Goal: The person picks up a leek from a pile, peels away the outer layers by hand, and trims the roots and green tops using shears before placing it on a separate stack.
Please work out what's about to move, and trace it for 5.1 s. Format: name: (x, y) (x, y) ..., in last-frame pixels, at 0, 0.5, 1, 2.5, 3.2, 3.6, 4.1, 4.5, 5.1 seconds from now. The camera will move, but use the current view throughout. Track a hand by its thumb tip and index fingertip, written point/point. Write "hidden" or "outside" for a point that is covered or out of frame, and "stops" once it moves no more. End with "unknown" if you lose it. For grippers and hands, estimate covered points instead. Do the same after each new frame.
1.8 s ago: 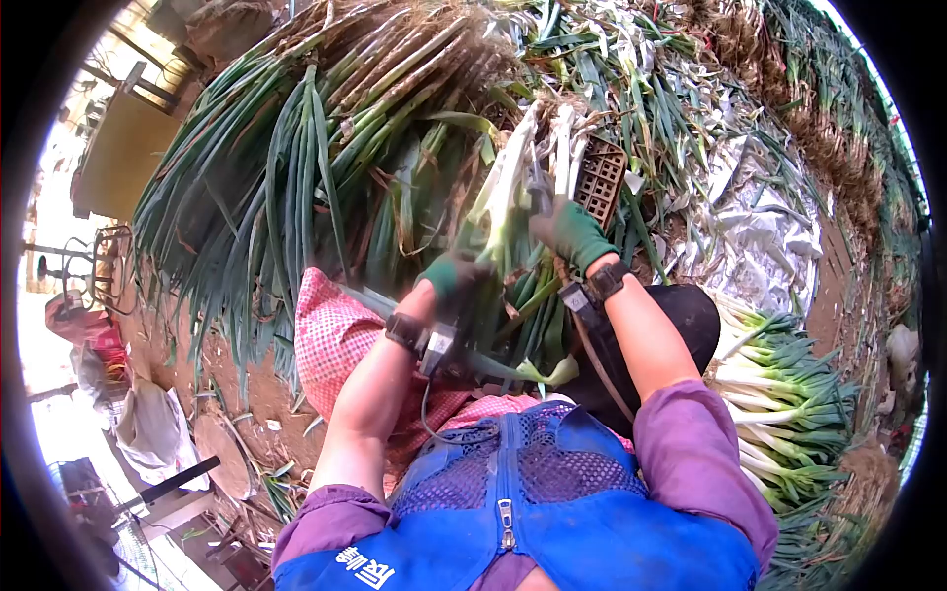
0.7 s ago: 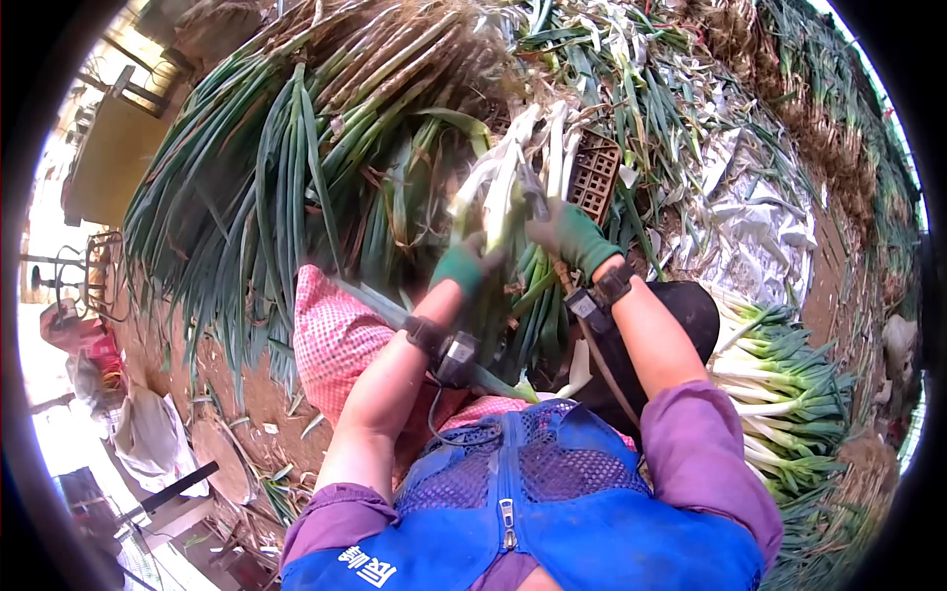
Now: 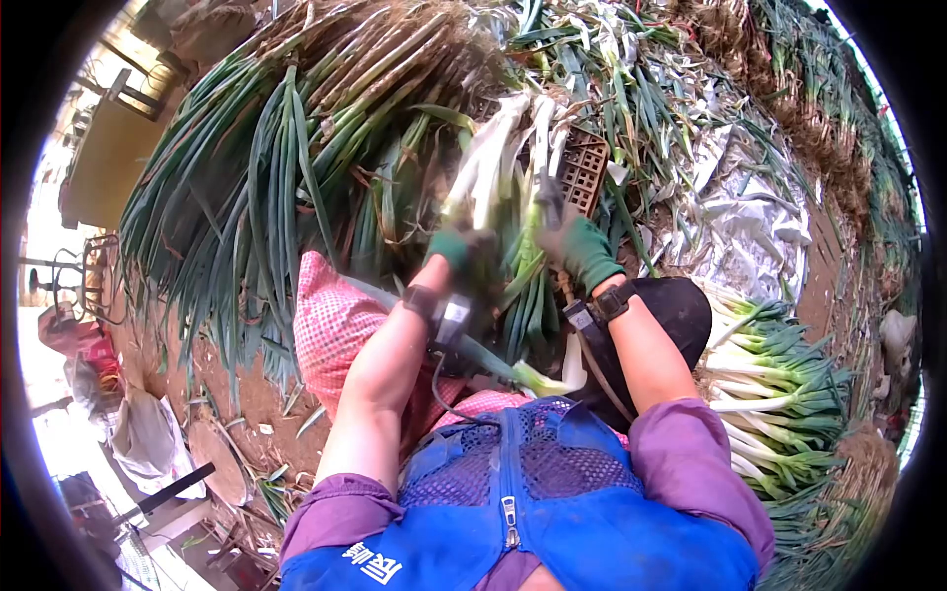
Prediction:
metal air gun with hose: (549, 199) (579, 215) stops
small bunch of white-stemmed leeks: (482, 222) (480, 212) (499, 201) (475, 194) (427, 183) (406, 190) (482, 228) (488, 245) (453, 223)
handful of leek skins and leaves: hidden hidden hidden hidden hidden hidden (561, 132) (599, 157) (867, 102)
left hand: (492, 237)/(483, 228) (492, 225)/(487, 217) (518, 213)/(515, 195) (503, 173)/(492, 174) (426, 148)/(432, 143) (407, 151)/(420, 148) (469, 260)/(510, 247) (469, 277)/(512, 266) (473, 242)/(487, 238)
right hand: (538, 231)/(559, 217) (526, 218)/(547, 209) (520, 186)/(515, 190) (504, 269)/(498, 249) (461, 295)/(467, 282) (555, 364)/(550, 353) (544, 145)/(526, 107) (561, 235)/(529, 209) (821, 85)/(823, 58)

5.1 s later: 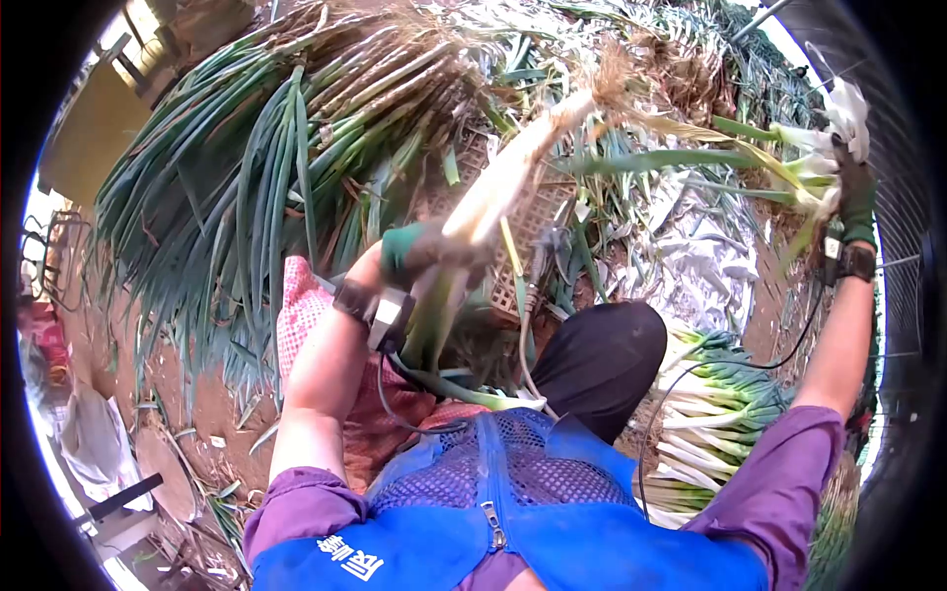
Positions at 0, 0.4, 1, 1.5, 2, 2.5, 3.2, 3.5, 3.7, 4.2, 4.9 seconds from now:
small bunch of white-stemmed leeks: (462, 239) (488, 236) (488, 229) (446, 182) outside (516, 16) (246, 15) (319, 112) (271, 90) (735, 341) (789, 506)
handful of leek skins and leaves: (821, 155) (621, 164) (607, 175) (632, 265) hidden hidden hidden hidden hidden hidden hidden
left hand: (480, 258)/(489, 256) (513, 248)/(507, 248) (516, 242)/(502, 251) (467, 143)/(468, 145) unknown
right hand: (781, 143)/(787, 119) (572, 188)/(564, 156) (607, 136)/(605, 126) (638, 277)/(633, 270) (633, 111)/(618, 69) (525, 195)/(521, 165) (548, 303)/(553, 249) (483, 374)/(470, 340) (512, 371)/(507, 350) (861, 311)/(860, 267) (768, 512)/(775, 513)

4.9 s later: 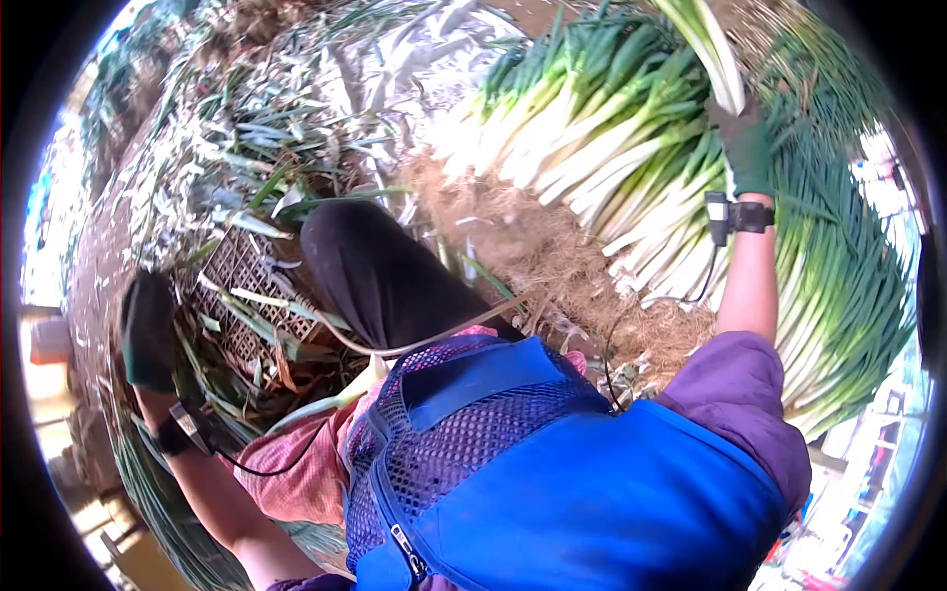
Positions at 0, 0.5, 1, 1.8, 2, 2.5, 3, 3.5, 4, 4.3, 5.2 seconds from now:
metal air gun with hose: (278, 273) (278, 273) (278, 273) (210, 233) (170, 261) (259, 279) (272, 271) (275, 271) (288, 265) stops
small bunch of white-stemmed leeks: (718, 66) (673, 188) (662, 190) hidden hidden hidden hidden hidden hidden hidden hidden
left hand: (137, 296)/(144, 272) (259, 315)/(265, 314) (321, 332)/(332, 338) (242, 338)/(250, 338) (232, 350)/(232, 358) (160, 389)/(155, 395) (159, 454)/(145, 454) (157, 428)/(155, 423) (126, 447)/(112, 454) (139, 434)/(142, 444) (154, 436)/(161, 441)
right hand: (707, 101)/(719, 91) (644, 202)/(649, 214) (629, 201)/(648, 215) (237, 247)/(232, 241) (195, 291)/(182, 280) (253, 319)/(242, 277) (268, 307)/(245, 270) (253, 314)/(240, 271) (130, 370)/(120, 362) (116, 409)/(113, 401) (142, 394)/(143, 385)

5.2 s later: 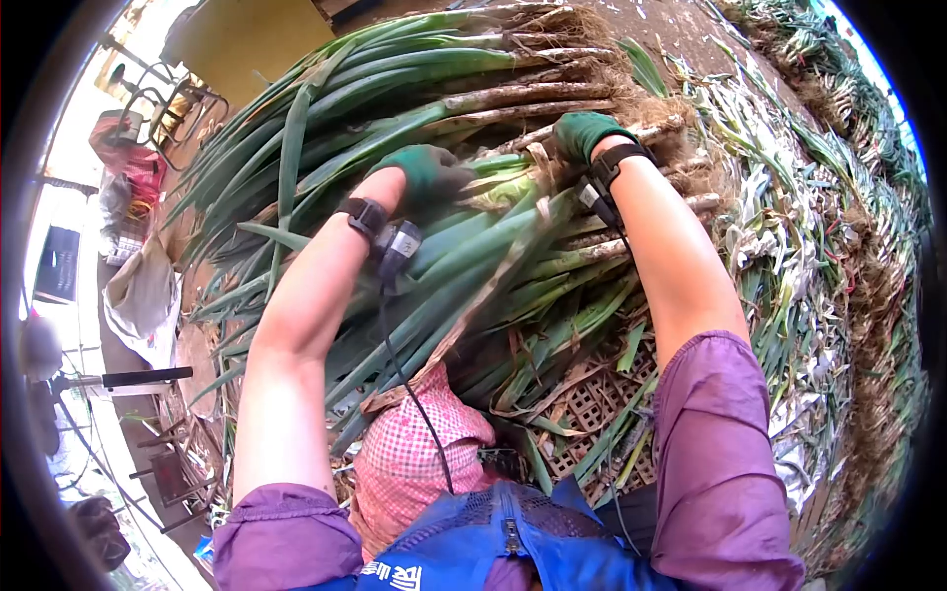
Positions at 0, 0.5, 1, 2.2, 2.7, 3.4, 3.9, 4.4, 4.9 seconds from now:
metal air gun with hose: (647, 414) (647, 414) (647, 414) (647, 414) (647, 414) (630, 425) (615, 434) (582, 461) (573, 463)
large bundle of unpeeled leeks: (496, 214) (506, 220) (500, 208) (507, 245) (531, 331) (538, 346) (515, 328) stops
long leek: hidden hidden hidden hidden hidden (609, 447) (624, 509) (639, 438) (664, 439)
left hand: (474, 182)/(460, 174) (453, 149)/(443, 142) (460, 162)/(433, 165) (475, 205)/(448, 222) (526, 355)/(488, 339) (547, 376)/(524, 337) (584, 532)/(591, 495) (608, 456)/(629, 428) (640, 454)/(649, 429)
right hand: (552, 149)/(564, 147) (568, 171)/(577, 162) (558, 168)/(558, 119) (519, 190)/(540, 183) (596, 307)/(596, 282) (628, 442)/(667, 417) (595, 554)/(634, 524) (572, 557)/(613, 531) (564, 548)/(610, 525)

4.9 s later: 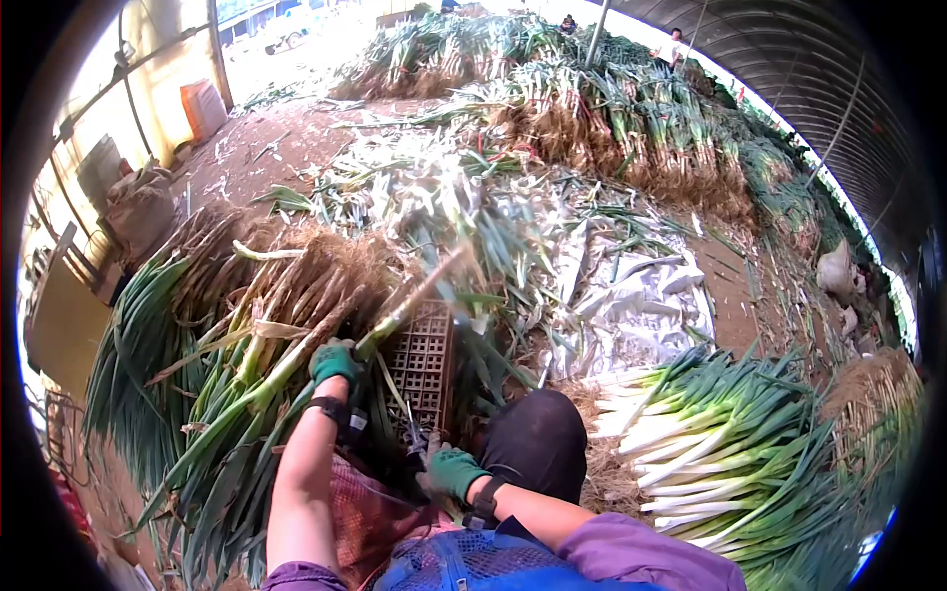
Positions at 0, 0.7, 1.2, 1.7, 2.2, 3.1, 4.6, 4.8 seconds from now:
metal air gun with hose: (419, 443) (450, 399) (452, 470) (442, 491) (445, 475) (428, 399) (440, 442) (445, 437)
long leek: (367, 344) hidden (378, 457) (381, 442) (385, 453) (393, 463) (393, 475) (393, 475)
thick leek with broad leaves: hidden hidden hidden (273, 400) (273, 400) (273, 400) (317, 422) (365, 411)
left hand: (360, 364)/(353, 349) (87, 444)/(59, 364) (386, 454)/(377, 450) (382, 445)/(382, 456) (387, 448)/(386, 454) (384, 461)/(380, 457) (329, 446)/(314, 428) (374, 431)/(362, 424)
right hand: (420, 476)/(440, 433) (434, 478)/(438, 437) (443, 532)/(456, 492) (443, 542)/(456, 494) (441, 527)/(448, 492) (418, 442)/(433, 424) (430, 482)/(449, 466) (433, 476)/(442, 471)

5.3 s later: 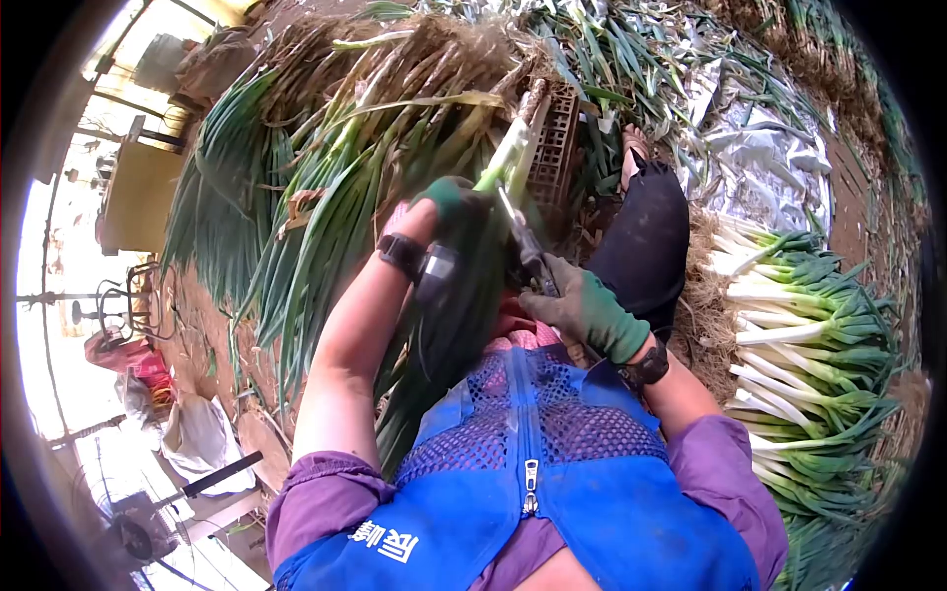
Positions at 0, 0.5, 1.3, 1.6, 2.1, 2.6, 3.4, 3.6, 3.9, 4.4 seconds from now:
metal air gun with hose: (528, 248) (545, 162) (540, 256) (541, 221) (541, 137) (546, 203) (537, 253) (538, 249) (533, 227) (538, 203)
thick leek with broad leaves: (482, 189) (484, 188) (486, 183) (487, 193) (493, 216) (494, 224) stops
long leek: hidden hidden hidden hidden (353, 133) (345, 135) (477, 181) (479, 176) (478, 181) (469, 196)
left hand: (490, 197)/(481, 205) (481, 205)/(476, 207) (481, 205)/(483, 196) (473, 207)/(484, 211) (485, 225)/(481, 238) (377, 154)/(369, 149) (470, 196)/(459, 202) (475, 191)/(463, 204) (465, 179)/(455, 201) (455, 212)/(455, 211)
right hand: (529, 294)/(534, 260) (531, 186)/(534, 190) (539, 309)/(542, 264) (535, 256)/(540, 229) (522, 162)/(546, 169) (539, 234)/(551, 215) (536, 290)/(538, 258) (534, 290)/(538, 255) (527, 261)/(534, 241) (528, 222)/(533, 217)

